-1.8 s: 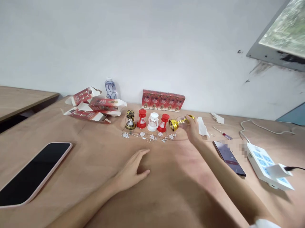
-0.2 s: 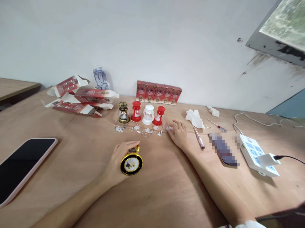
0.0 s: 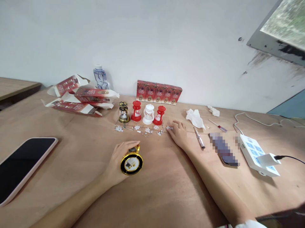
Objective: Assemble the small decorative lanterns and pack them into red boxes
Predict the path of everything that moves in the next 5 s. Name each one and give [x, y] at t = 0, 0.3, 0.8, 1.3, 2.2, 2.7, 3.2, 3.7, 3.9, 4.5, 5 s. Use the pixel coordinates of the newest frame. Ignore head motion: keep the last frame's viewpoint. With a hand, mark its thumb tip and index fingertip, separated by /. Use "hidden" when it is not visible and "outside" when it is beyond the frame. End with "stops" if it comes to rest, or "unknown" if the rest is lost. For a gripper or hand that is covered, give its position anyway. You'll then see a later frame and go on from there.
gold lantern: [132, 161] [132, 160] [132, 159] [131, 155] [136, 153] [140, 156] stops
small white battery cover: [169, 128] [164, 141] stops
right hand: [169, 128]/[169, 127] [171, 129]/[169, 132] [170, 129]/[168, 129] [171, 130]/[169, 132] [173, 130]/[171, 130] [151, 159]/[147, 163] [157, 151]/[154, 150] [174, 129]/[173, 130] [173, 129]/[172, 130] [171, 130]/[169, 130] [170, 129]/[168, 129]

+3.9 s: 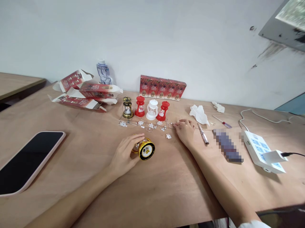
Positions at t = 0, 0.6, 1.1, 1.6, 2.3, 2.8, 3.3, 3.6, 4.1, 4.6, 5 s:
gold lantern: [144, 149] [145, 149] [145, 150] [144, 150] [145, 150] [145, 150] [144, 148] [145, 149] [141, 143] [141, 143] [144, 146]
small white battery cover: [168, 136] [168, 136] [168, 136] [168, 136] [168, 136] [168, 136] hidden hidden hidden hidden [159, 144]
left hand: [141, 150]/[145, 139] [140, 150]/[146, 139] [139, 150]/[146, 139] [139, 150]/[146, 141] [141, 150]/[146, 140] [140, 150]/[146, 141] [141, 149]/[145, 139] [141, 150]/[146, 140] [141, 147]/[142, 135] [140, 147]/[138, 132] [142, 150]/[142, 135]
right hand: [176, 124]/[175, 126] [174, 125]/[173, 126] [173, 125]/[171, 125] [156, 152]/[153, 153] [172, 125]/[171, 123] [172, 123]/[171, 123] [159, 142]/[158, 144] [154, 148]/[151, 149] [151, 149]/[147, 141] [166, 138]/[166, 136] [161, 150]/[159, 148]

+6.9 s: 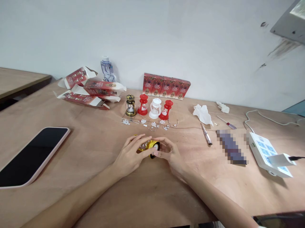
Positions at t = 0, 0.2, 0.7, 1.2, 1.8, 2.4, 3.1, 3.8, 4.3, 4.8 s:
gold lantern: [147, 146] [147, 147] [148, 150] [151, 152] [147, 144] [147, 144] [150, 149] [145, 142] [138, 135] [139, 136]
small white battery cover: [155, 149] [153, 150] [149, 153] [154, 156] [153, 151] [153, 151] [154, 151] [147, 142] hidden hidden
thin wire lantern handle: [174, 124] [174, 124] [174, 124] [174, 124] [174, 124] [174, 124] [174, 124] hidden hidden [156, 139]
left hand: [143, 150]/[154, 149] [141, 149]/[154, 150] [142, 151]/[153, 146] [146, 152]/[154, 142] [140, 147]/[154, 142] [139, 148]/[154, 142] [143, 150]/[154, 142] [143, 148]/[145, 133] [141, 135]/[135, 128] [140, 135]/[139, 131]
right hand: [152, 153]/[155, 140] [152, 155]/[154, 144] [177, 125]/[175, 125] [177, 123]/[176, 126] [159, 153]/[155, 153] [160, 151]/[156, 149] [161, 149]/[157, 148] [174, 128]/[173, 124] [179, 125]/[175, 121] [163, 136]/[161, 138]

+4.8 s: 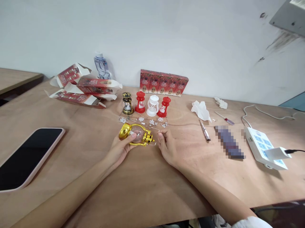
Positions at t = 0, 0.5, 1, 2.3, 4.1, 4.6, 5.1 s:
gold lantern: [136, 135] [138, 136] [137, 136] [137, 136] [158, 138] [157, 139] [165, 135]
right hand: [161, 134]/[159, 136] [159, 136]/[158, 138] [159, 137]/[158, 139] [159, 134]/[158, 136] [156, 139]/[159, 132] [153, 142]/[157, 132] [159, 142]/[174, 126]

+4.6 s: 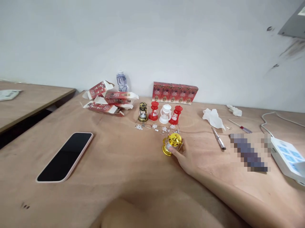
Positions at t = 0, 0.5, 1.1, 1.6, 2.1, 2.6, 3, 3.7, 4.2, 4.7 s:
gold lantern: [173, 144] [181, 141] [183, 139] stops
red cardboard lantern box: [103, 109] [102, 107] [134, 129] [143, 144] [154, 152] [147, 147] stops
right hand: [169, 147]/[172, 138] [174, 147]/[188, 133] [161, 174]/[167, 171] [164, 167]/[164, 161] [163, 161]/[159, 162] [166, 164]/[161, 159] [165, 164]/[161, 159] [169, 158]/[165, 149] [173, 157]/[167, 147] [168, 157]/[168, 140]

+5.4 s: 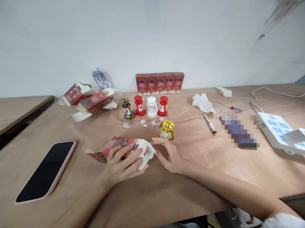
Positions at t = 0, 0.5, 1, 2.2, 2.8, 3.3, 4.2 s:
gold lantern: [167, 130] [167, 130] [167, 130] [167, 130] [164, 130] [139, 119] [132, 130]
red cardboard lantern box: [128, 150] [128, 148] [130, 149] [135, 145] [139, 137] [135, 136] [140, 139]
left hand: [146, 159]/[141, 160] [140, 157]/[140, 160] [141, 162]/[144, 165] unknown
right hand: [156, 152]/[152, 141] [157, 150]/[152, 142] [152, 160]/[149, 156] [145, 173]/[139, 166] [162, 137]/[168, 120] [149, 116]/[154, 93] [137, 138]/[135, 142]

